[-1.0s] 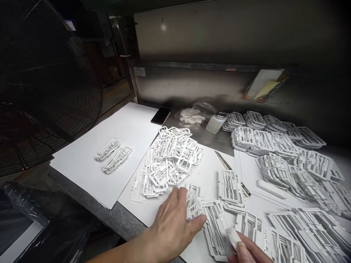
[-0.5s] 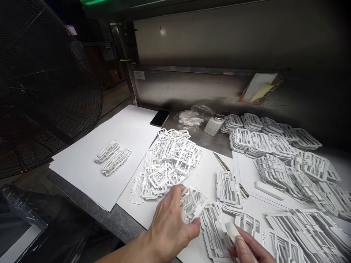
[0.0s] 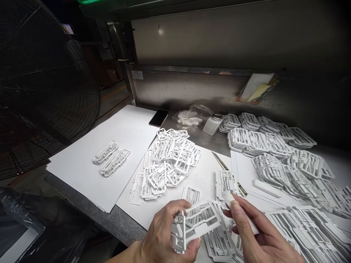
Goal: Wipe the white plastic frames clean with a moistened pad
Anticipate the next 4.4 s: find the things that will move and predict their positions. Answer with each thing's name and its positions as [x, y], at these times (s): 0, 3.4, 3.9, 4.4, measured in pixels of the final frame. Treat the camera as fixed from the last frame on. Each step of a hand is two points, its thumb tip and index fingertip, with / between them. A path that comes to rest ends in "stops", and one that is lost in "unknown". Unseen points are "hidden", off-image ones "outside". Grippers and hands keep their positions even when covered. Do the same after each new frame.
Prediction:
small stack of white plastic frames: [180, 231] [168, 208] [184, 220] [200, 231]
white plastic frame: [191, 195] [191, 195] [195, 201] [213, 221]
left hand: [195, 242]/[186, 210] [170, 182]/[186, 189] [203, 220]/[191, 189] [212, 259]/[201, 205]

